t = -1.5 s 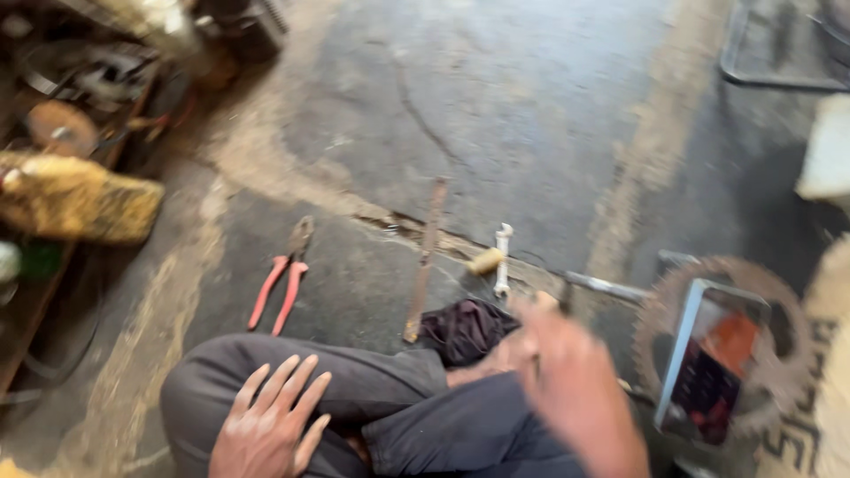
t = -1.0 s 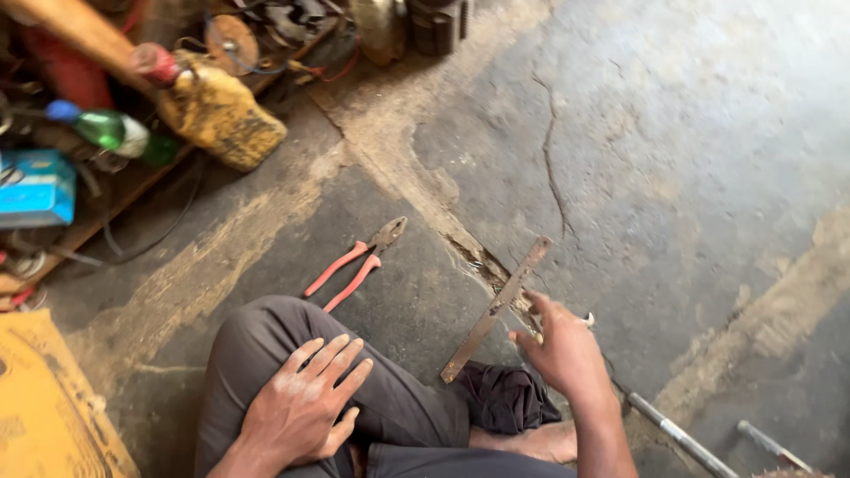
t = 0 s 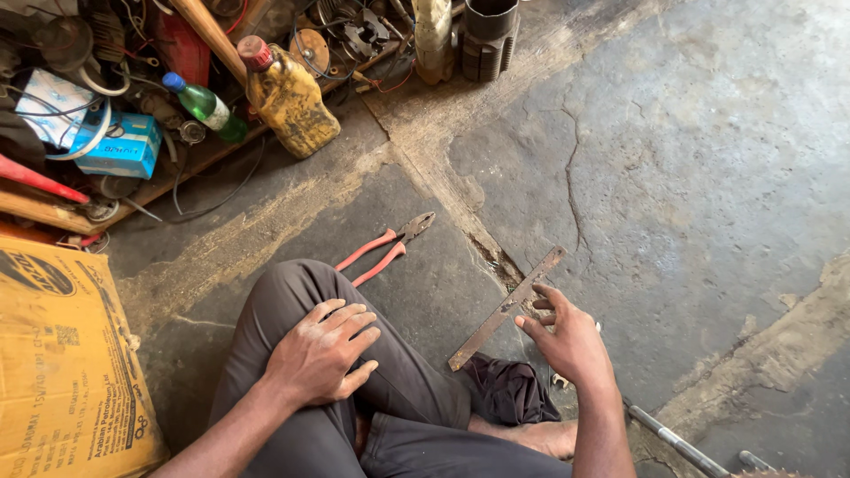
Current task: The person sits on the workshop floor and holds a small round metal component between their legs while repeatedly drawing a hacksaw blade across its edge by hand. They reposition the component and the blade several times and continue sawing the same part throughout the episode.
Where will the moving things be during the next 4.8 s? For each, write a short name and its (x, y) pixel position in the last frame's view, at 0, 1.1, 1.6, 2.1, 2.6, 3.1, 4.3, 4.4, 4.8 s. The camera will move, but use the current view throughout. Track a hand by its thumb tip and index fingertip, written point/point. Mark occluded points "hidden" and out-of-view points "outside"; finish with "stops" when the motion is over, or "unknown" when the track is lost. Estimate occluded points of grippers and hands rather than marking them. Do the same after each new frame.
dark crumpled cloth: (509, 390) (509, 390) (509, 390) (509, 390) (509, 390) (509, 390) (499, 369) stops
left hand: (373, 367)/(373, 331) (270, 398)/(225, 346) (269, 423)/(227, 372) (273, 423)/(228, 373) (283, 417)/(241, 369) (297, 406)/(258, 353) (301, 396)/(261, 348) stops
right hand: (518, 320)/(540, 286) (517, 309)/(536, 279) (520, 307)/(539, 280) (521, 310)/(538, 285) (520, 314)/(534, 306) (505, 331)/(518, 327) (497, 320)/(525, 338) (501, 311)/(525, 334) (509, 305)/(538, 326)

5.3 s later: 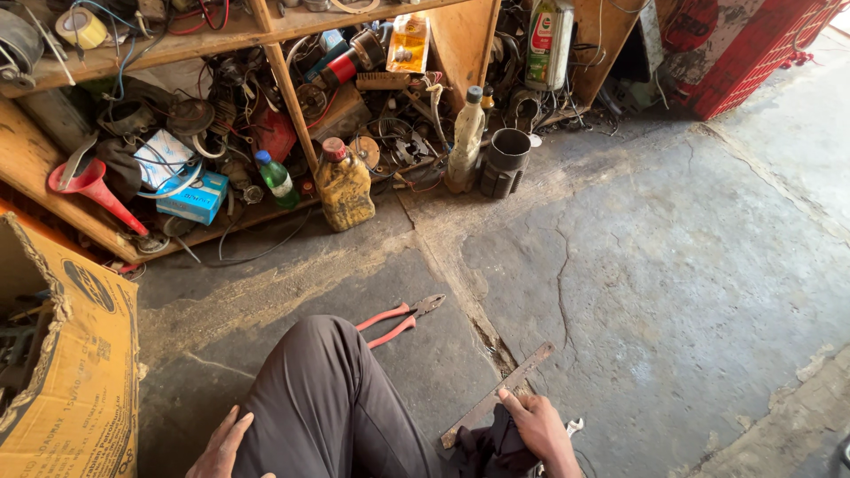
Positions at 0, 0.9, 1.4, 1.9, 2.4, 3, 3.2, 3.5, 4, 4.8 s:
rusty hacksaw blade: (497, 394) (497, 394) (497, 394) (497, 394) (497, 394) (514, 399) (520, 384) (558, 389) outside outside
round metal component with red band and four-pin white end: (347, 64) (358, 59) (356, 73) (396, 85) (484, 362) (480, 387) (478, 345) (484, 365) (485, 471) outside
left hand: (275, 464)/(248, 409) (337, 96)/(329, 78) (348, 87)/(332, 65) (398, 121)/(372, 132) (467, 446)/(492, 399) (475, 466)/(505, 409) (469, 435)/(503, 393) (479, 451)/(517, 400) outside/(518, 468) outside/(451, 433)

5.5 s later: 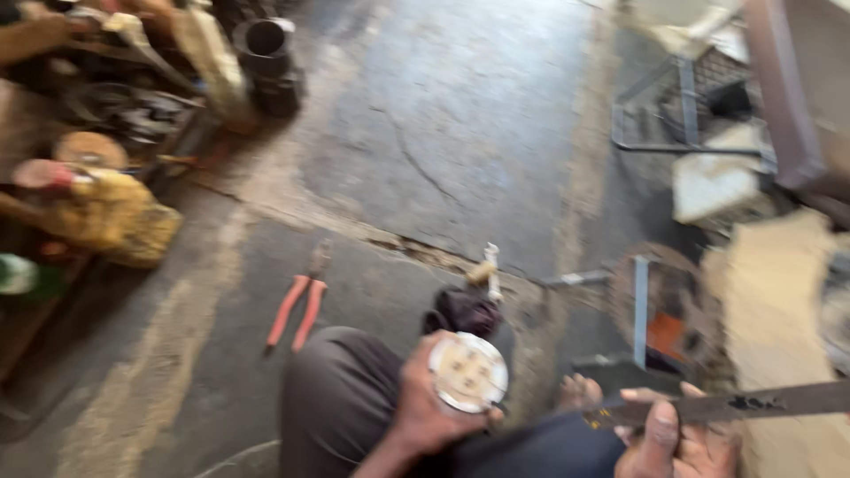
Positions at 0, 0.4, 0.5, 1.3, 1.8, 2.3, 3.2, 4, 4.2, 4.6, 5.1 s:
rusty hacksaw blade: (724, 406) (702, 295) (687, 247) (588, 238) (610, 256) (609, 248) (596, 248) (610, 253) (630, 263) (615, 269) (584, 239)
round metal component with red band and four-pin white end: (466, 373) (485, 372) (485, 367) (480, 354) (482, 348) stops
left hand: (503, 412)/(460, 333) (503, 402)/(472, 333) (503, 403)/(474, 330) (487, 384)/(470, 319) (489, 379)/(466, 316) (493, 379)/(466, 315) (495, 378)/(470, 316) (494, 373)/(467, 312) (494, 375)/(465, 313) (492, 378)/(465, 314) (495, 380)/(474, 316)
right hand: (669, 409)/(693, 396) (606, 335)/(641, 308) (586, 309)/(616, 273) (518, 300)/(532, 292) (520, 314)/(546, 317) (520, 312)/(546, 312) (522, 311)/(544, 313) (530, 303)/(552, 305) (566, 299)/(591, 292) (580, 308)/(610, 288) (526, 311)/(550, 299)

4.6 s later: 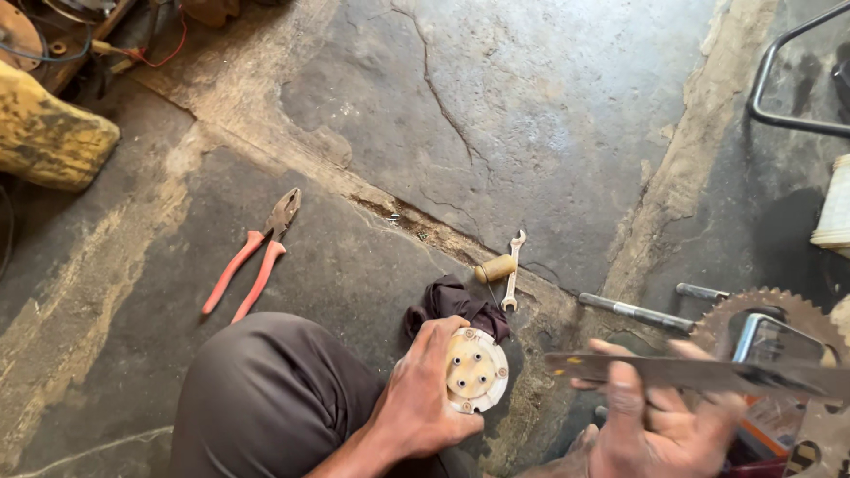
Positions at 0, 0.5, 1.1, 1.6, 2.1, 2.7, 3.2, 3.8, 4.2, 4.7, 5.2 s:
rusty hacksaw blade: (717, 376) (663, 271) (670, 263) (712, 292) (729, 341) (775, 387) (756, 388) (691, 451) (657, 455) (665, 449) (666, 451)
round metal component with red band and four-pin white end: (474, 370) (479, 377) (483, 374) (484, 374) (484, 368) (487, 361) (491, 356) (491, 353) (484, 346) stops
left hand: (476, 413)/(460, 319) (480, 417)/(472, 326) (481, 419)/(474, 325) (483, 414)/(476, 327) (485, 411)/(475, 320) (489, 405)/(474, 315) (488, 402)/(467, 323) (493, 397)/(477, 312) (486, 395)/(475, 307) (489, 392)/(474, 304) (491, 387)/(474, 301)
right hand: (625, 362)/(682, 346) (543, 338)/(583, 326) (546, 335)/(589, 326) (554, 334)/(599, 332) (571, 341)/(618, 339) (592, 346)/(635, 345) (573, 341)/(620, 336) (543, 372)/(600, 389) (521, 361)/(575, 381) (540, 359)/(600, 376) (534, 359)/(591, 370)

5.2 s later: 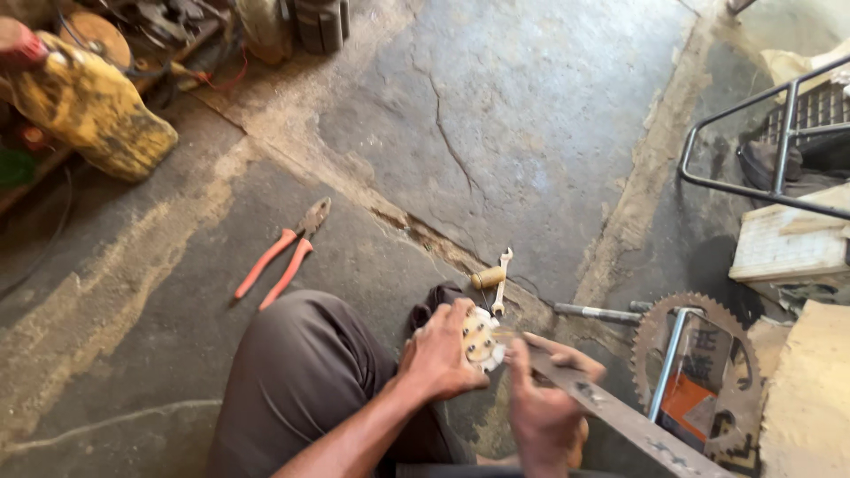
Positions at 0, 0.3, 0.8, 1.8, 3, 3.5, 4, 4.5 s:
rusty hacksaw blade: (624, 420) (614, 413) (585, 402) (561, 426) (593, 442) stops
round metal component with red band and four-pin white end: (481, 340) (483, 341) (479, 345) (484, 353) stops
left hand: (482, 378)/(468, 305) (483, 380)/(472, 308) (476, 384)/(469, 310) (481, 392)/(480, 317) (474, 393)/(486, 321) stops
right hand: (520, 350)/(566, 357) (529, 349)/(567, 365) (510, 355)/(538, 365) (525, 381)/(542, 404) (531, 385)/(555, 401) (524, 383)/(547, 399) (526, 380)/(552, 398) (538, 387)/(560, 403)

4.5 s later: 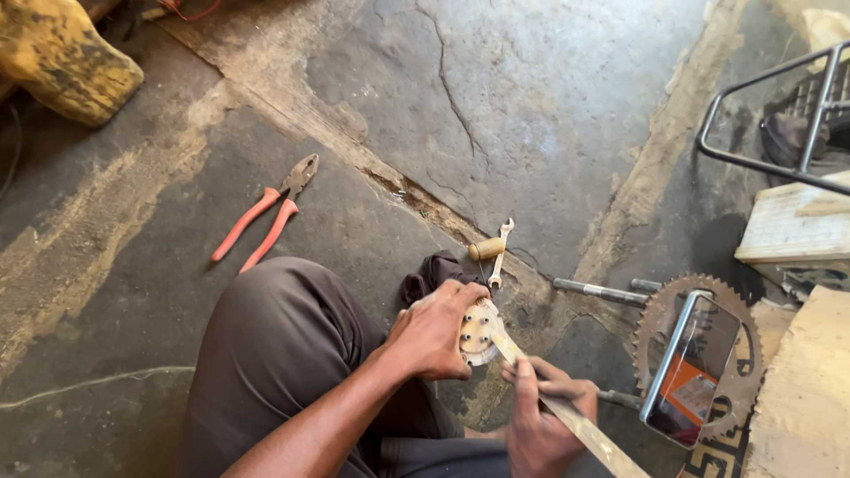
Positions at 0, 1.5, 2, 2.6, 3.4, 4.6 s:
rusty hacksaw blade: (579, 425) (535, 425) (555, 424) (551, 425) (551, 423) (561, 427)
left hand: (466, 367)/(484, 292) (478, 344)/(484, 286) (482, 344)/(486, 285) (474, 349)/(486, 288) (477, 347)/(485, 283) (482, 340)/(486, 281)
right hand: (531, 365)/(553, 382) (500, 360)/(518, 383) (505, 357)/(525, 374) (507, 353)/(520, 372) (508, 355)/(526, 375) (513, 352)/(527, 374)

